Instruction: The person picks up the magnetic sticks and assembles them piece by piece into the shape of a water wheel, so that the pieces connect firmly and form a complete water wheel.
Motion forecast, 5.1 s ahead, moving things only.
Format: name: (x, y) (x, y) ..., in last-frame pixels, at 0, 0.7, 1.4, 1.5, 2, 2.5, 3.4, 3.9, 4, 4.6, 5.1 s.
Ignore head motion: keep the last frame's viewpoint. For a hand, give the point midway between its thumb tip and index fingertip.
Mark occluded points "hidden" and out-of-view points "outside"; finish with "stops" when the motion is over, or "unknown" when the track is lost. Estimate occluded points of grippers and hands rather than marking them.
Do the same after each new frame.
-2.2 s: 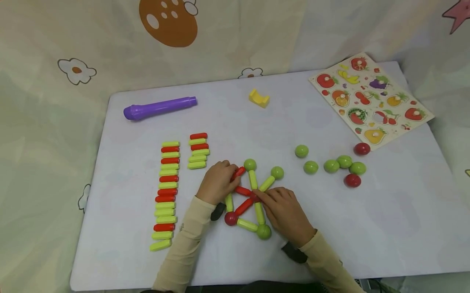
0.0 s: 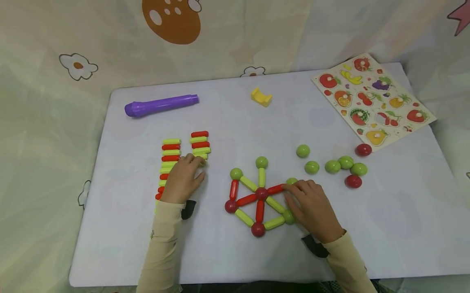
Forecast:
red magnetic stick: (234, 190) (235, 191) (235, 191) (235, 191) (235, 191) (235, 191) (250, 217) (251, 218) (251, 218) (248, 221) (247, 221)
lime green magnetic stick: (201, 163) (199, 153) (234, 161) (244, 159) (251, 164) (252, 167) (236, 191) (236, 191) (236, 191) (231, 197) (231, 197)
lime green magnetic stick: (201, 156) (199, 148) (200, 146) (200, 146) (200, 146) (200, 146) (200, 146) (202, 146) (204, 149) (244, 169) (244, 170)
lime green magnetic stick: (201, 151) (203, 142) stops
red magnetic stick: (201, 145) (202, 136) stops
lime green magnetic stick: (198, 139) (199, 131) stops
red magnetic stick: (200, 134) (200, 125) stops
left hand: (208, 170) (199, 161) (236, 163) (246, 162) (254, 167) (254, 170) (234, 193) (204, 149) (205, 151) (246, 171) (252, 158)
right hand: (287, 195) (273, 203) (273, 204) (272, 203) (272, 203) (272, 203) (276, 200) (275, 201) (274, 201) (270, 203) (269, 203)

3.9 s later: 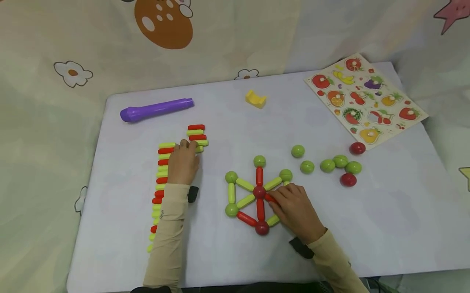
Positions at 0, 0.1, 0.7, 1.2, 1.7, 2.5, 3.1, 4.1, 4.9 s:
red magnetic stick: (247, 219) (247, 219) (244, 222) (244, 222) (244, 225) (267, 225) (269, 220) stops
lime green magnetic stick: (231, 193) (231, 193) (227, 198) (227, 199) (226, 202) (238, 224) (243, 221) stops
lime green magnetic stick: (197, 149) (199, 152) (240, 170) (239, 171) (239, 173) (224, 197) stops
lime green magnetic stick: (201, 143) (201, 143) (201, 143) (201, 143) (201, 143) (201, 143) (205, 149) (237, 168) (240, 168)
left hand: (199, 152) (201, 154) (242, 172) (248, 160) (247, 165) (220, 167) (206, 151) (240, 171) (241, 171)

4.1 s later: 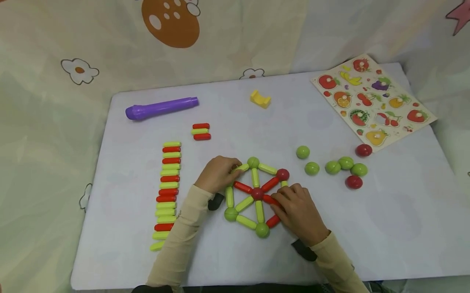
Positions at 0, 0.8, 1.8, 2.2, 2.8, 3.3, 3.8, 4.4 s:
magnetic stick-and-ball wheel: (257, 195) (257, 194) (254, 189) (261, 185) (261, 186) (261, 186) (258, 187) (255, 188)
red magnetic stick: (273, 221) (273, 220) (284, 197) (289, 188) (288, 185) (288, 185) (286, 186) (284, 186)
lime green magnetic stick: (247, 221) (247, 220) (264, 217) (277, 211) (276, 211) (276, 211) (274, 212) (272, 212)
lime green magnetic stick: (230, 197) (230, 195) (236, 208) (247, 210) (247, 210) (247, 210) (246, 212) (244, 214)
lime green magnetic stick: (242, 168) (244, 169) (230, 178) (233, 184) (234, 185) hidden hidden hidden
red magnetic stick: (202, 137) (202, 137) (202, 137) (202, 137) (210, 144) (255, 178) (258, 183) (255, 185)
left hand: (244, 171) (245, 171) (230, 182) (223, 161) (211, 146) (259, 183) (261, 188) (259, 189)
right hand: (273, 205) (273, 203) (280, 198) (284, 190) (285, 192) (285, 192) (282, 193) (315, 170)

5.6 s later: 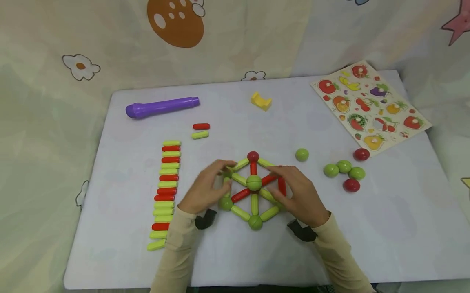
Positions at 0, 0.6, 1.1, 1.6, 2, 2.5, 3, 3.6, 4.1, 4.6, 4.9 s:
lime green magnetic stick: (200, 135) (208, 145) (269, 182) (276, 193) (275, 192) (276, 193) (276, 193) (280, 197) (264, 204) (273, 194) (271, 196)
red magnetic stick: (201, 126) (201, 126) (201, 126) (201, 126) (201, 126) (205, 126) (265, 168) (300, 197) (291, 204) stops
left hand: (236, 171) (206, 146) (265, 181) (263, 187) (242, 153) (208, 128) (267, 170) (292, 202) (267, 200) (270, 193) (269, 193)
right hand: (268, 180) (279, 180) (272, 184) (279, 195) (282, 192) (299, 188) (303, 187) (302, 200) (292, 207) (290, 206) (287, 205)

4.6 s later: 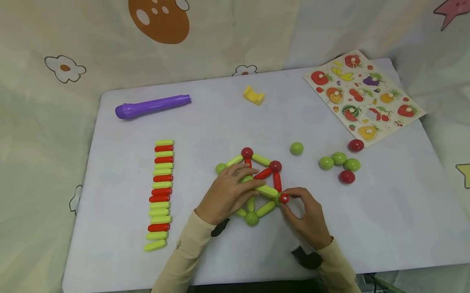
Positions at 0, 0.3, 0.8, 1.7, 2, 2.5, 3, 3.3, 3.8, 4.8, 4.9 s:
lime green magnetic stick: (164, 142) (164, 142) (164, 142) (164, 142) (164, 142) (164, 142) (165, 143) (170, 141) (214, 142) (260, 169) (260, 169)
green magnetic ball: (326, 163) (326, 163) (326, 163) (295, 183) (284, 197) stops
left hand: (263, 190) (262, 190) (264, 190) (264, 190) (264, 190) (215, 179) (166, 142) (172, 140) (213, 139) (265, 165) (264, 163)
right hand: (284, 202) (281, 201) (281, 201) (295, 183) (283, 199) (290, 191) (301, 186) (304, 186) (299, 182) (287, 180) (287, 181)

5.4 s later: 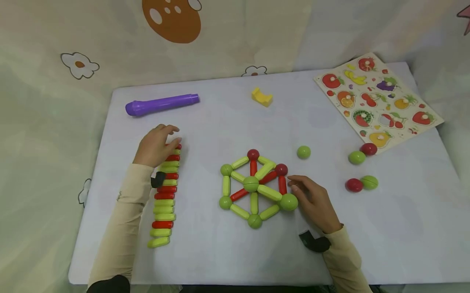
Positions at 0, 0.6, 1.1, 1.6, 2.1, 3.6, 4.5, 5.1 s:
red magnetic stick: (175, 146) (205, 142) (278, 208) (283, 168) (283, 167) hidden hidden hidden
lime green magnetic stick: (175, 152) (175, 152) (175, 152) (175, 152) (175, 152) (175, 152) (178, 149) (248, 163)
green magnetic ball: (303, 151) (303, 151) (303, 151) (303, 151) (303, 151) (283, 164) stops
left hand: (182, 137) (212, 140) (288, 191) (266, 176) (266, 176) (259, 172) (181, 151) (249, 158)
right hand: (292, 184) (304, 179) (278, 206) (281, 171) (281, 171) (283, 166) (297, 170) (299, 168)

